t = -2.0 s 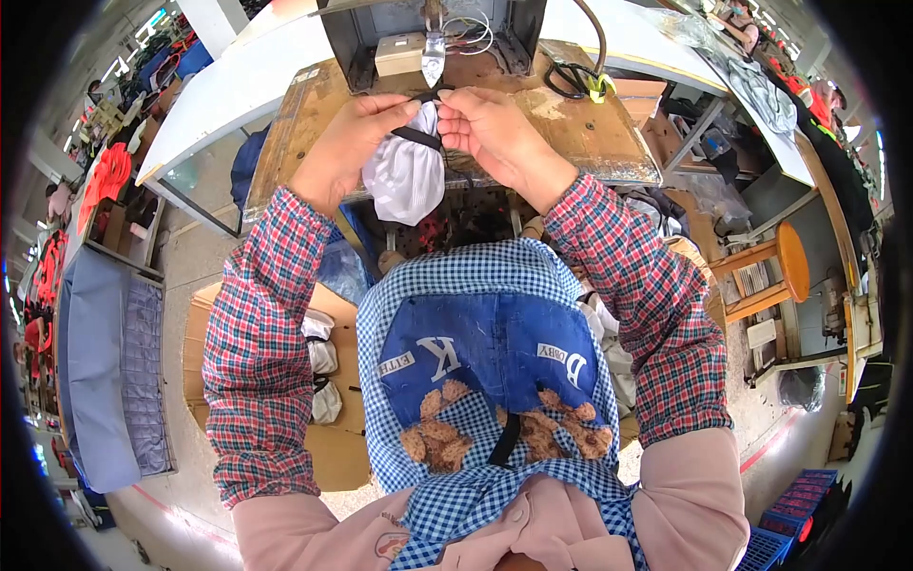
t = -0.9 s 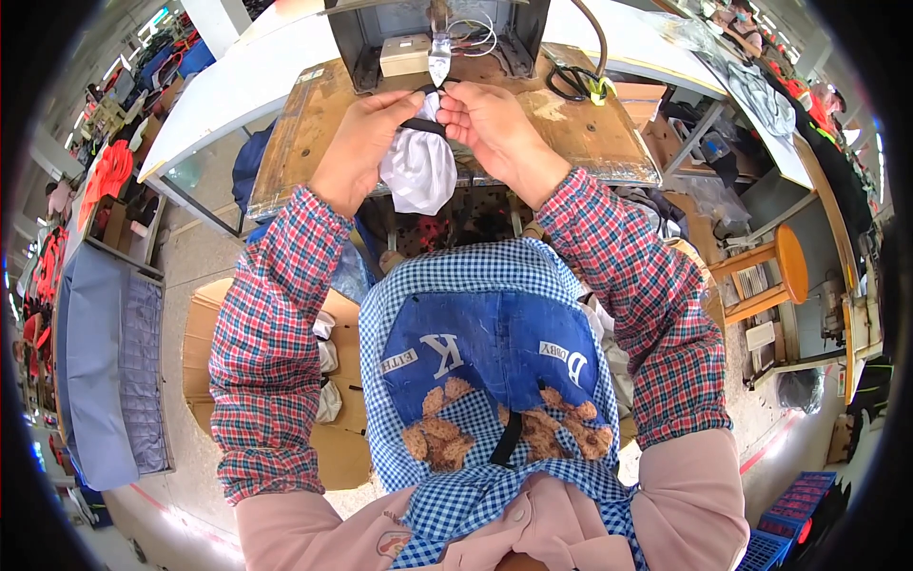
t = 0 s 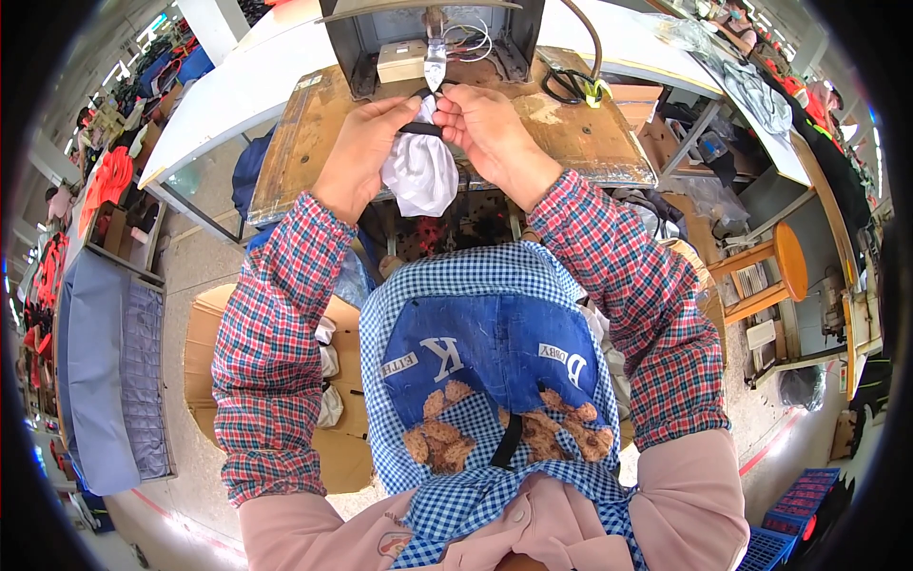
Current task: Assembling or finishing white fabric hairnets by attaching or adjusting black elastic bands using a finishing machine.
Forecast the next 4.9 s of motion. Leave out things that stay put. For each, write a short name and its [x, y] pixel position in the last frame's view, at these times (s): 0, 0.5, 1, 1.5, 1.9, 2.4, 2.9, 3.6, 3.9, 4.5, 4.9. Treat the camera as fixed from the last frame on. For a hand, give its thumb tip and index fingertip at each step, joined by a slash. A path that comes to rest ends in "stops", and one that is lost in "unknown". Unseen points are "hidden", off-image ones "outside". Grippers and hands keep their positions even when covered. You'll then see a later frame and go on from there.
white hairnet with black elastic: [421, 163] [415, 182] [416, 227] [399, 191] [393, 167] [397, 161] [643, 294] hidden hidden hidden hidden
white hairnet with black elastic: hidden hidden hidden hidden hidden hidden hidden [369, 350] [333, 315] [412, 350] [428, 343]
left hand: [414, 101]/[425, 103] [410, 123]/[421, 129] [430, 177]/[438, 168] [418, 135]/[422, 133] [409, 112]/[417, 117] [407, 107]/[416, 113] [320, 318]/[321, 295] [362, 350]/[361, 351] [317, 314]/[319, 312] [387, 319]/[405, 310] [427, 340]/[423, 321]

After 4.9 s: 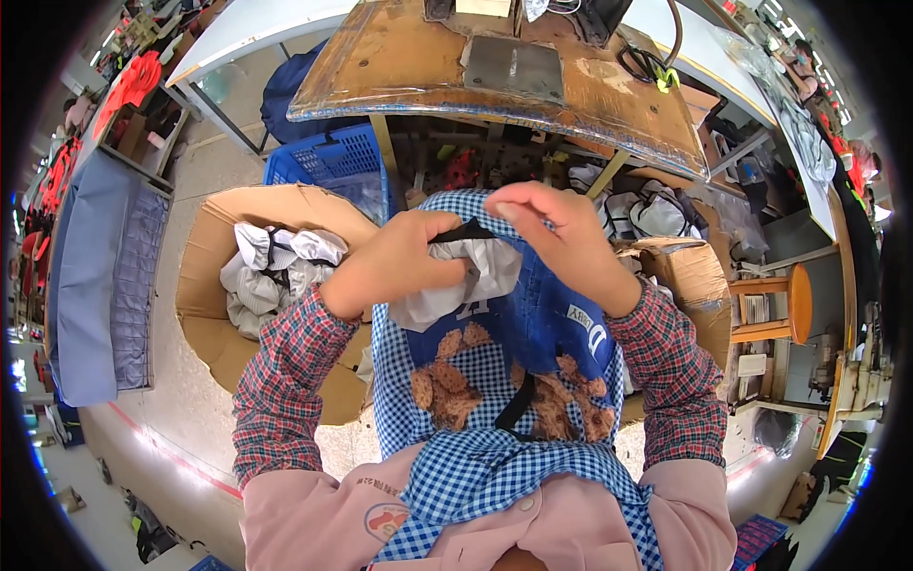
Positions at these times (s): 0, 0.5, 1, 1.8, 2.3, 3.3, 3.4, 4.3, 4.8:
white hairnet with black elastic: [464, 276] [471, 289] [486, 207] [455, 55] [461, 44] [473, 136] [490, 134] [487, 192] [504, 94]
left hand: [465, 271]/[462, 252] [469, 283]/[495, 262] [483, 191]/[494, 181] [475, 43]/[473, 43] [490, 24]/[481, 37] [486, 90]/[505, 90] [495, 105]/[502, 78] [488, 138]/[496, 137] [504, 44]/[501, 48]
right hand: [503, 223]/[491, 204] [519, 258]/[494, 241] [540, 179]/[542, 168] [535, 45]/[532, 51] [541, 31]/[535, 39] [532, 84]/[507, 94] [528, 92]/[508, 102] [525, 122]/[523, 144] [536, 45]/[524, 60]

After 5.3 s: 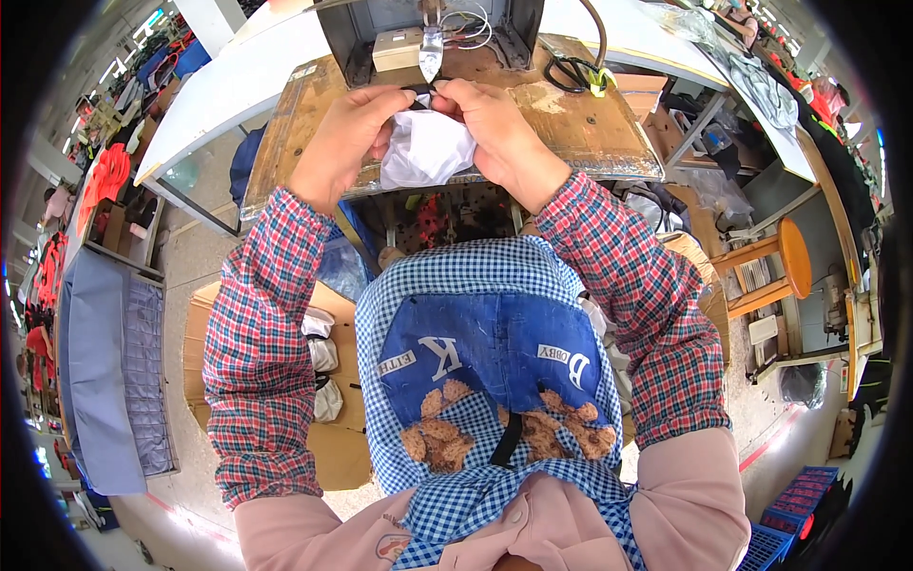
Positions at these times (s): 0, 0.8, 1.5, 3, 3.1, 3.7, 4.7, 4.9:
white hairnet with black elastic: hidden hidden hidden hidden hidden [368, 428] [310, 336] [347, 332]
left hand: [411, 93]/[414, 100] [409, 92]/[417, 106] [411, 92]/[417, 109] [335, 326]/[340, 320] [329, 337]/[333, 332] [355, 392]/[339, 380] [293, 314]/[294, 299] [324, 301]/[325, 286]
right hand: [442, 84]/[433, 101] [441, 80]/[432, 94] [443, 81]/[434, 93] [620, 244]/[607, 254] [634, 248]/[623, 256] [605, 348]/[601, 344] [477, 292]/[470, 270] [414, 320]/[408, 286]

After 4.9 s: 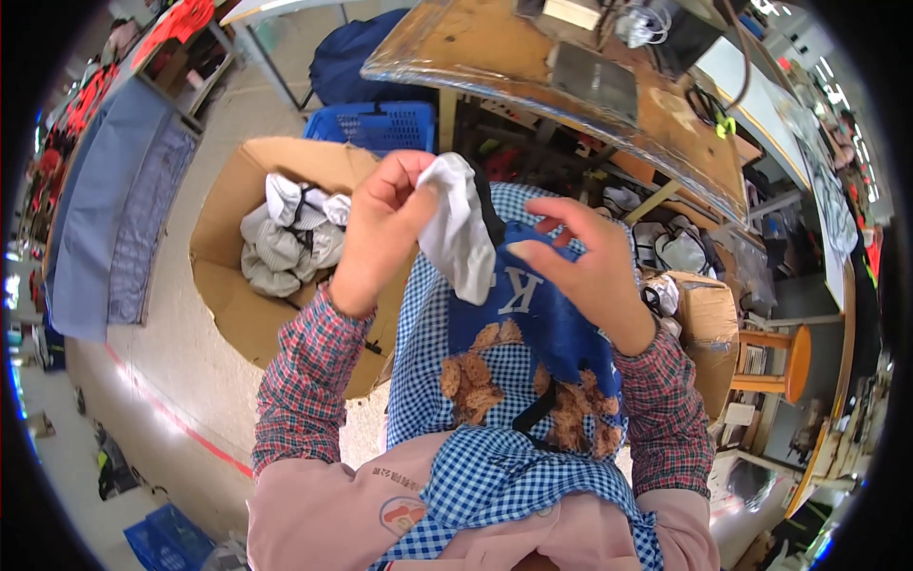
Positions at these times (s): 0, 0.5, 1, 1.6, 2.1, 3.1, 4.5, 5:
white hairnet with black elastic: [459, 226] [535, 274] [515, 299] [547, 187] [572, 80] [572, 62] [593, 208] [549, 192]
left hand: [435, 185]/[444, 170] [531, 246]/[547, 194] [553, 286]/[559, 270] [563, 156]/[575, 158] [572, 68]/[569, 72] [574, 46]/[576, 54] [607, 183]/[611, 134] [585, 154]/[589, 157]
right hand: [528, 245]/[533, 209] [553, 251]/[554, 239] [576, 262]/[570, 226] [618, 177]/[620, 174] [627, 83]/[618, 82] [630, 60]/[619, 64] [608, 148]/[597, 159] [612, 153]/[601, 165]

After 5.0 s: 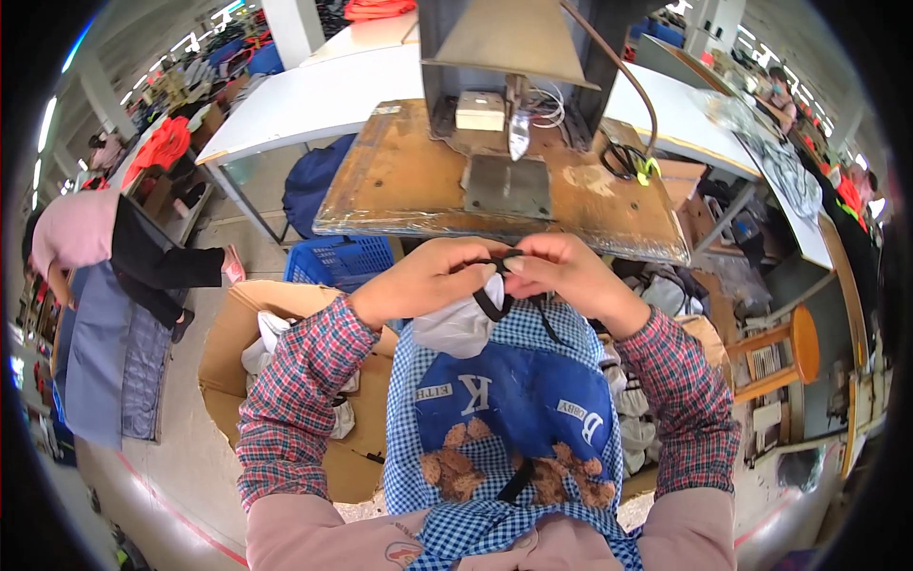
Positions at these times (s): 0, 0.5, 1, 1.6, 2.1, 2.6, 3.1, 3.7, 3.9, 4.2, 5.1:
white hairnet with black elastic: [462, 314] [470, 257] [479, 221] [483, 219] [486, 217] [474, 221] [471, 276] [467, 265] [460, 238] [463, 206] [465, 257]
left hand: [489, 273]/[498, 272] [498, 218]/[497, 222] [503, 174]/[505, 179] [500, 168]/[507, 176] [502, 167]/[509, 176] [487, 164]/[493, 174] [504, 233]/[505, 234] [496, 225]/[496, 222] [487, 195]/[490, 194] [496, 170]/[492, 169] [498, 228]/[487, 227]
right hand: [515, 262]/[511, 274] [522, 206]/[517, 217] [527, 168]/[521, 179] [526, 165]/[517, 172] [526, 164]/[516, 170] [552, 163]/[540, 171] [522, 230]/[520, 218] [521, 219]/[516, 212] [557, 197]/[549, 194] [567, 225]/[559, 226] [540, 278]/[542, 258]

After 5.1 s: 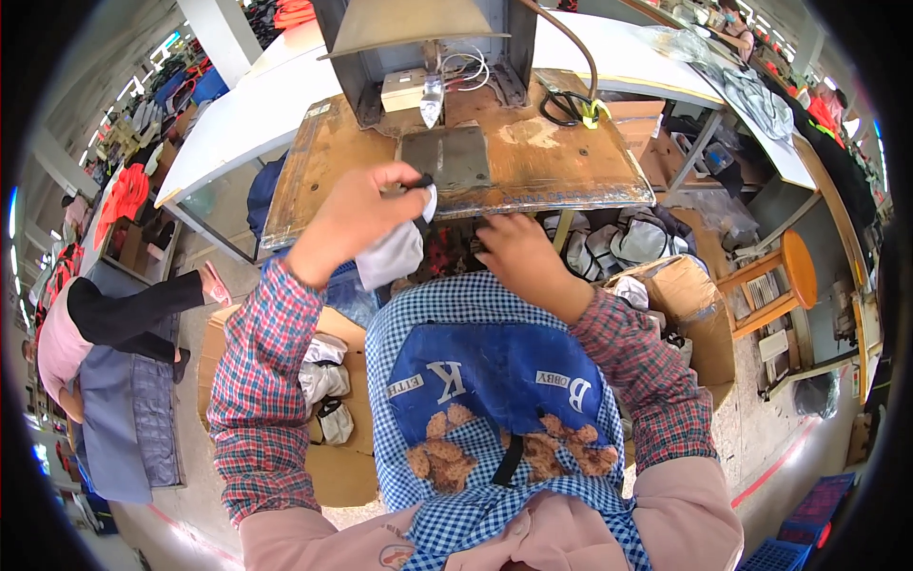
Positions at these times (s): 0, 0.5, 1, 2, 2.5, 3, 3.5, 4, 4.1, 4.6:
white hairnet with black elastic: [395, 246] [389, 269] [381, 189] [428, 262] [468, 301] [455, 303] [443, 291] [396, 223] [396, 210] [398, 184]
left hand: [421, 207]/[413, 209] [413, 225]/[414, 213] [400, 145]/[404, 148] [433, 200]/[434, 211] [450, 266]/[446, 259] [457, 270]/[445, 268] [458, 255]/[443, 237] [400, 190]/[405, 181] [401, 179]/[407, 170] [405, 153]/[409, 152]
right hand: [487, 247]/[484, 226] [453, 251]/[447, 241] [471, 252]/[464, 245] [446, 255]/[451, 224] [505, 236]/[474, 236] [466, 247]/[460, 236] [458, 211]/[471, 208] [437, 160]/[438, 183] [441, 146]/[436, 171] [438, 123]/[434, 145]

